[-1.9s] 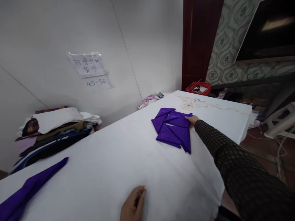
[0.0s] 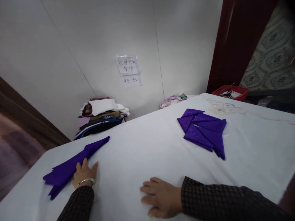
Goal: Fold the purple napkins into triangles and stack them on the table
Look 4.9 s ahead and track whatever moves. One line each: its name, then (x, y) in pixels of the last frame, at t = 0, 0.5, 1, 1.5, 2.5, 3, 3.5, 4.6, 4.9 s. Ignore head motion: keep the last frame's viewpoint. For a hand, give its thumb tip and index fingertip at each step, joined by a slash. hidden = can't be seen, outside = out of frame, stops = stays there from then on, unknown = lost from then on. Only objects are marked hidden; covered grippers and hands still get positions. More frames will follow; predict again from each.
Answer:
purple cloth napkin: (68, 173) (68, 176) (68, 175) (65, 178) (139, 178) (135, 183) (125, 206) outside outside
left hand: (97, 161)/(86, 158) (83, 169)/(87, 168) (80, 173)/(75, 171) (78, 177)/(72, 176) (135, 180)/(130, 170) (127, 183)/(127, 181) (86, 202)/(100, 188) outside outside
right hand: (150, 219)/(143, 205) (155, 216)/(143, 208) (156, 213)/(145, 209) (155, 213)/(145, 208) (150, 186)/(144, 171) (151, 185)/(145, 172) (150, 208)/(141, 196) (150, 219)/(141, 202) (150, 199)/(147, 202)

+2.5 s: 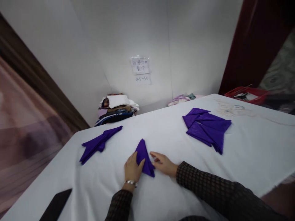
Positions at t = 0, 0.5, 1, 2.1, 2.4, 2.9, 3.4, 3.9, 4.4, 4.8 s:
purple cloth napkin: (144, 158) (135, 169) (120, 189) (102, 209) (106, 208) (137, 185) (137, 189) (135, 189) (136, 188) (138, 180)
left hand: (141, 159)/(137, 152) (135, 160)/(135, 159) (108, 166)/(116, 161) (100, 188)/(100, 190) (111, 188)/(106, 196) (142, 188)/(141, 198) (139, 196)/(136, 208) (133, 208)/outside (145, 191)/(141, 176) (165, 192)/(160, 176)
right hand: (153, 165)/(149, 154) (153, 164)/(150, 155) (152, 179)/(145, 170) (151, 187)/(145, 175) (152, 173)/(150, 176) (154, 173)/(150, 171) (144, 180)/(145, 183) (179, 158)/(177, 160) (158, 168)/(154, 172) (169, 177)/(158, 177)

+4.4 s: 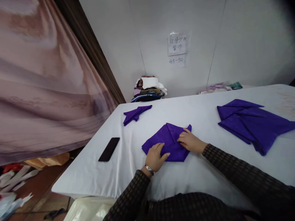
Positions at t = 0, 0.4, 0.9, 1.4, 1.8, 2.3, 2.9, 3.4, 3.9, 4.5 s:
purple cloth napkin: (169, 142) (168, 140) (165, 145) (155, 150) (163, 156) (157, 168) (159, 129) (174, 91) (176, 144) (195, 143)
left hand: (168, 153)/(165, 143) (184, 160)/(182, 148) (148, 144)/(153, 139) (168, 169)/(170, 157) (163, 151)/(171, 148) (121, 152)/(129, 149) (122, 101)/(123, 106) unknown
right hand: (181, 143)/(177, 144) (191, 151)/(180, 148) (193, 139)/(191, 142) (184, 157)/(172, 149) (170, 150)/(163, 137) (180, 153)/(179, 152) (175, 113)/(173, 115) (267, 64)/(252, 59) (233, 154)/(226, 151) (185, 172)/(184, 140)

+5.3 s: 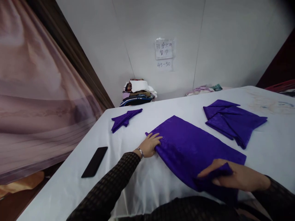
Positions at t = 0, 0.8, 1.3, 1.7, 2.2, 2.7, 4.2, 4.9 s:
purple cloth napkin: (196, 153) (193, 151) (179, 108) (165, 96) (166, 147) (166, 147) (163, 139) (163, 139)
left hand: (154, 150)/(162, 145) (160, 170)/(155, 170) (122, 90)/(117, 90) (98, 108)/(91, 107) (134, 184)/(137, 183) (131, 146)/(129, 147) (151, 154)/(152, 147) (151, 152)/(151, 145)
right hand: (212, 182)/(200, 176) (230, 154)/(224, 147) (203, 81)/(198, 81) (225, 94)/(220, 90) (225, 157)/(220, 156) unknown

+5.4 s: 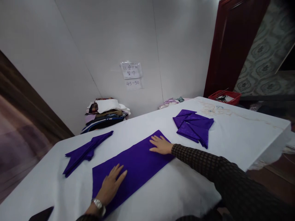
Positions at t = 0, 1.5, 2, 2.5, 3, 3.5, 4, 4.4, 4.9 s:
left hand: (124, 175)/(124, 167) (118, 165)/(112, 159) (127, 188)/(123, 175) (133, 198)/(126, 182) (134, 190)/(130, 179) (121, 166)/(115, 161) (122, 165)/(114, 161) (121, 164)/(114, 161) (151, 178)/(145, 165)
right hand: (150, 150)/(150, 141) (169, 152)/(169, 143) (168, 173)/(163, 160) (162, 178)/(156, 163) (157, 164)/(155, 152) (130, 160)/(130, 152) (148, 164)/(145, 153) (169, 148)/(168, 140) (170, 149)/(168, 141)

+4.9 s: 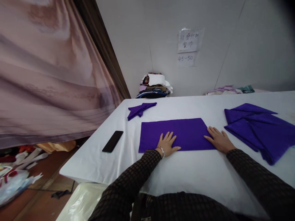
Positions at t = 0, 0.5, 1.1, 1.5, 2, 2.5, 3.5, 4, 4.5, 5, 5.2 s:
purple cloth napkin: (177, 135) (177, 135) (177, 135) (177, 135) (175, 135) (185, 131) (196, 131) stops
left hand: (180, 148)/(176, 136) (146, 137)/(142, 131) (156, 127)/(152, 123) (151, 125)/(147, 121) (146, 130)/(143, 130) (169, 117)/(165, 118) (184, 141)/(184, 136) (185, 144)/(184, 138) (186, 144)/(184, 139) (184, 127)/(180, 121) (182, 127)/(177, 121)
right hand: (206, 137)/(206, 129) (199, 133)/(200, 126) (173, 125)/(174, 120) (191, 133)/(192, 126) (181, 151)/(179, 139) (181, 135)/(178, 129) (206, 128)/(201, 119) (210, 132)/(209, 122) (212, 132)/(207, 123) (188, 144)/(187, 134) (189, 144)/(187, 134)

